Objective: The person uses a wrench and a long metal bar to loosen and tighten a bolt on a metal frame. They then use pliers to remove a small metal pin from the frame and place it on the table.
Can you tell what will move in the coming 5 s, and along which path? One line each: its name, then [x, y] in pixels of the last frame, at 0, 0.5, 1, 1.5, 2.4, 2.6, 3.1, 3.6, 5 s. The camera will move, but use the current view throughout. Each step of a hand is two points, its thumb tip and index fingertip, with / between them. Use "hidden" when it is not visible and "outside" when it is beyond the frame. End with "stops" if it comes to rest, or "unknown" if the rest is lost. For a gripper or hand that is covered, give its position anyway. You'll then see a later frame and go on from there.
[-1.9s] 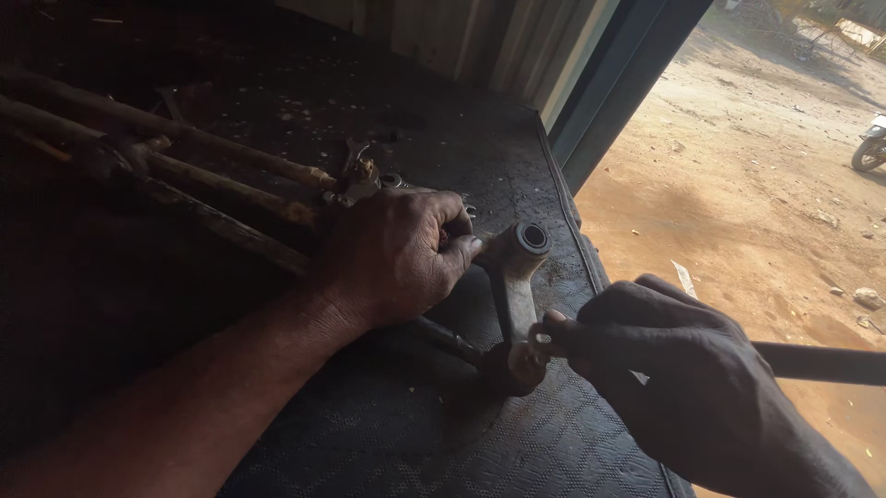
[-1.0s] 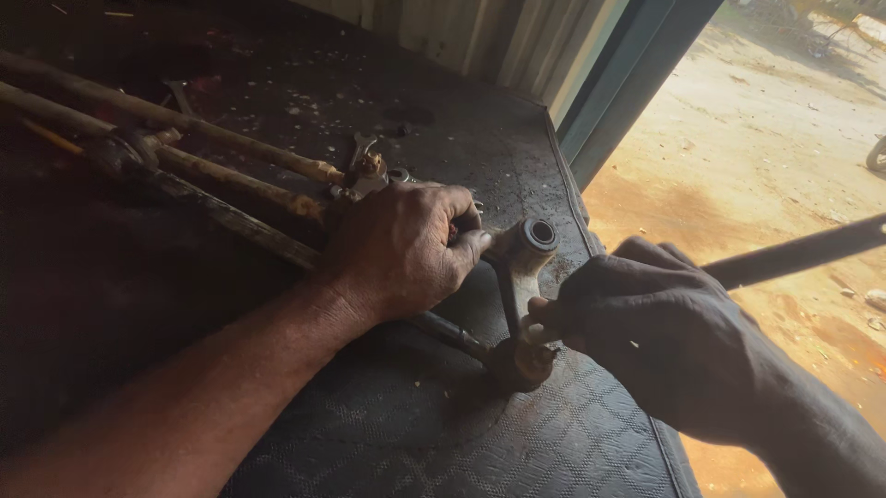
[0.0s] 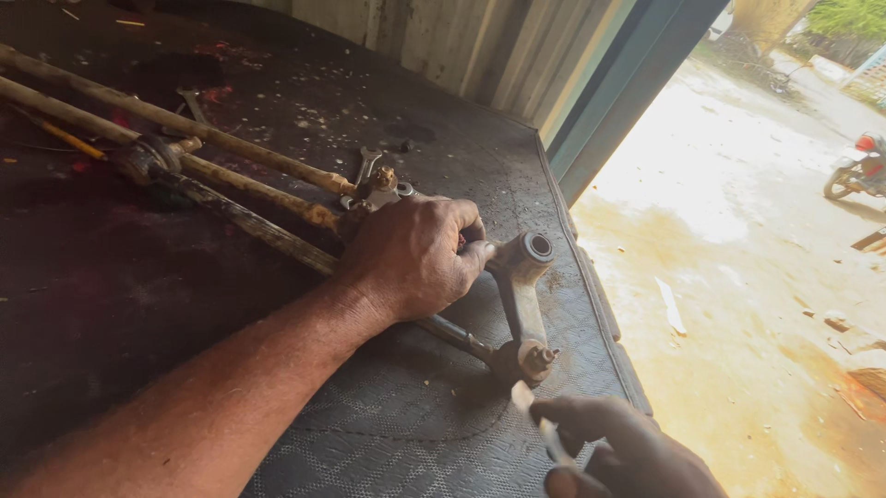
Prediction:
long flat metal bar: [554, 440] [686, 337] [772, 297] [720, 230] [674, 217] [660, 203] [628, 182] [632, 177] [644, 184]
right hand: [554, 465]/[553, 418] [795, 207]/[794, 188] [633, 338]/[639, 311] [588, 305]/[586, 282] [577, 289]/[569, 279] [571, 285]/[563, 278] [553, 275]/[543, 279] [554, 279]/[539, 267] [553, 282]/[544, 273]

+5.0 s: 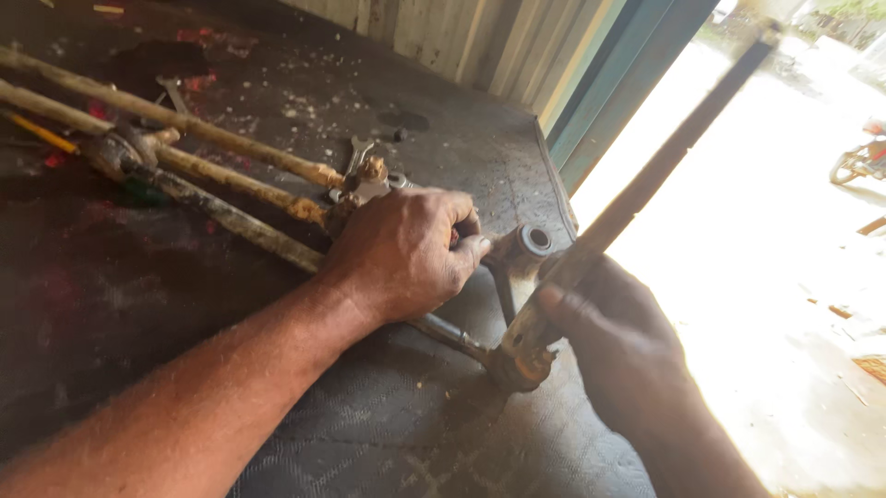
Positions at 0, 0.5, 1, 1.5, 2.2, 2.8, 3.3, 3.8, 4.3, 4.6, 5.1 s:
long flat metal bar: [645, 184] [662, 184] [641, 169] [667, 167] [701, 162] [647, 201] [632, 188] [680, 413] [617, 414] [616, 405] [644, 447]
right hand: [551, 289]/[542, 278] [562, 278]/[552, 269] [563, 282]/[541, 277] [529, 322]/[530, 310] [548, 302]/[545, 289] [533, 313]/[531, 314] [540, 298]/[550, 294] [591, 348]/[591, 348] [558, 365]/[566, 349] [576, 381]/[565, 368] [566, 410]/[570, 398]

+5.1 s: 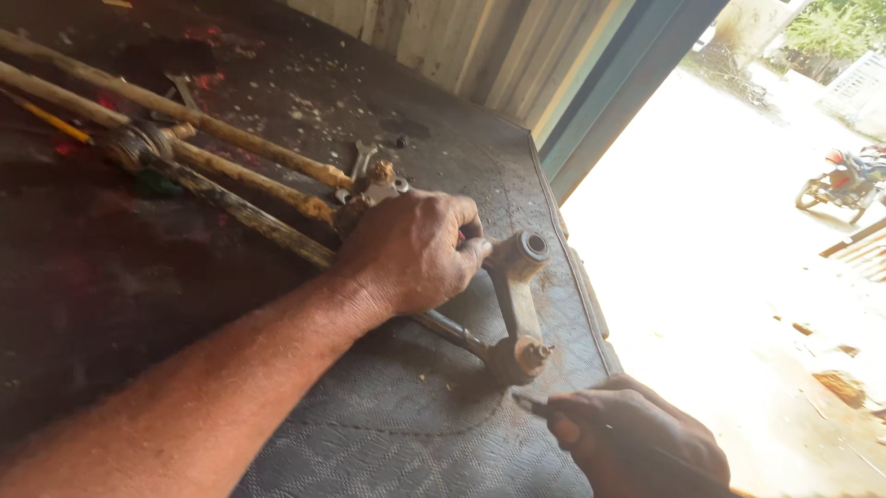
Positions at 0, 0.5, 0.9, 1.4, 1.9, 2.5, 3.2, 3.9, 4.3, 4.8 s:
long flat metal bar: [623, 445] [642, 446] [633, 447] [660, 477] outside [688, 464] [753, 406] [759, 440] [763, 395] [742, 358]
right hand: [553, 411]/[556, 399] [537, 419]/[538, 387] [542, 409]/[535, 381] [554, 430]/[555, 411] [588, 431]/[585, 414] [572, 421]/[571, 404] [603, 361]/[591, 340] [599, 380]/[592, 367] [575, 343]/[569, 330] [581, 328]/[565, 317]

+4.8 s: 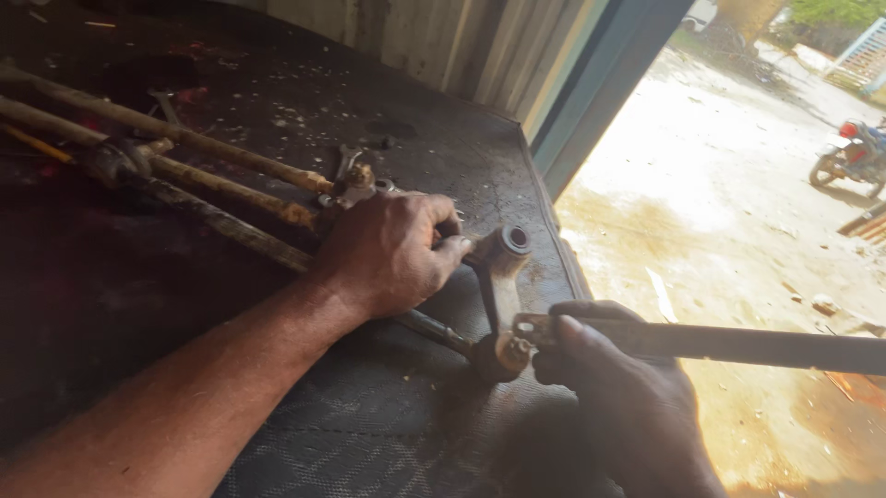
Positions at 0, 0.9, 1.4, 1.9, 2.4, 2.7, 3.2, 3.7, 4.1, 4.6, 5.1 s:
long flat metal bar: [734, 344] [733, 306] [767, 334] [772, 316] [775, 312] [777, 304] [816, 271] [564, 216] [528, 290] stops
small open-ended wrench: [386, 185] [386, 185] [386, 185] [386, 185] [386, 185] [386, 185] [386, 185] [386, 185] [443, 217] [439, 217] [471, 210]
dirty rag: hidden hidden [525, 332] [411, 430] [541, 369] [559, 351] [431, 263] [212, 335] stops
left hand: [464, 242]/[450, 233] [467, 190]/[454, 224] [480, 318]/[518, 292] [525, 484]/[520, 423] [508, 357]/[520, 323] [511, 332]/[517, 317] [398, 165]/[413, 179] [371, 214]/[367, 190] [430, 222]/[438, 213] [434, 232]/[428, 220] [463, 223]/[469, 201]
right hand: [571, 322]/[556, 311] [569, 316]/[562, 298] [591, 272]/[586, 265] [555, 256]/[549, 248] [551, 256]/[547, 249] [551, 255]/[547, 247] [581, 278]/[573, 255] [528, 279]/[552, 253] [527, 287]/[539, 264] [525, 282]/[537, 261] [530, 275]/[540, 255]

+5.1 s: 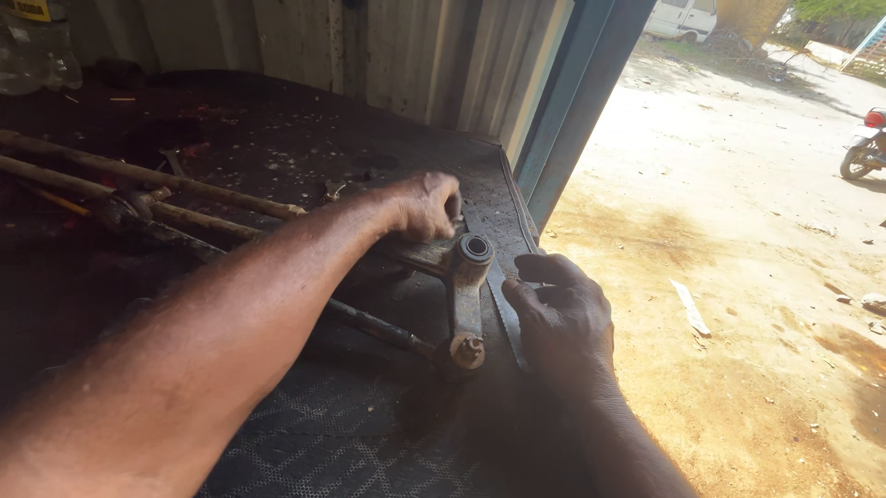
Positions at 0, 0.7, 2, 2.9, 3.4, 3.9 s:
small open-ended wrench: [458, 225] [541, 325] [466, 378] [504, 345] [498, 353] [533, 343]
left hand: [451, 239]/[455, 218] [501, 296]/[482, 277] [445, 278]/[435, 245] [441, 279]/[431, 252] [436, 281]/[429, 247] [435, 282]/[425, 253]
right hand: [507, 281]/[519, 262] [605, 323]/[675, 288] [520, 392]/[499, 370] [545, 386]/[530, 337] [535, 396]/[547, 333] [544, 402]/[557, 340]

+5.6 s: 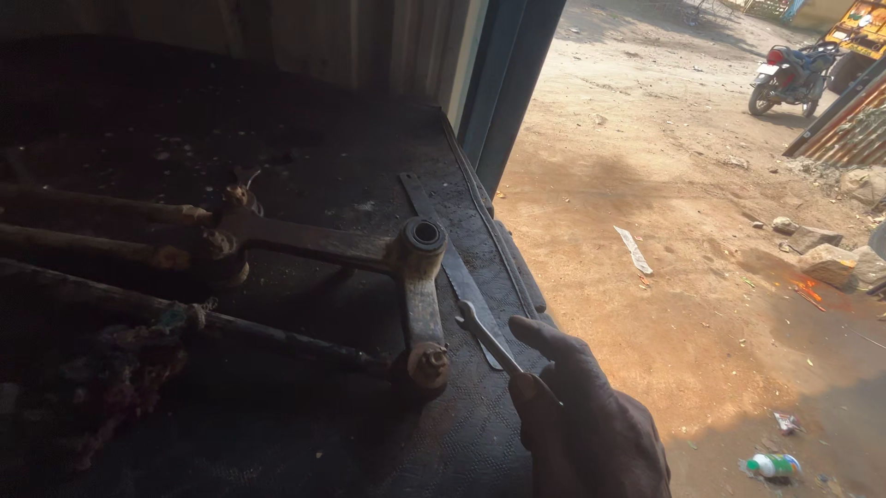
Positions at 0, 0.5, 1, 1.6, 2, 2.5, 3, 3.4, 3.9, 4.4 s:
small open-ended wrench: [498, 351] [465, 347] [464, 370] stops
red-handled pliers: hidden hidden hidden [584, 330] [563, 354] [528, 343] [523, 349] [526, 355] [520, 362] [509, 334]
right hand: [519, 382]/[520, 329] [473, 406]/[489, 319] [524, 354]/[513, 300] [575, 389]/[587, 297] [585, 388]/[571, 331] [597, 374]/[547, 305] [584, 373]/[552, 308] [560, 389]/[553, 364] [544, 390]/[535, 371] [541, 335]/[519, 322]

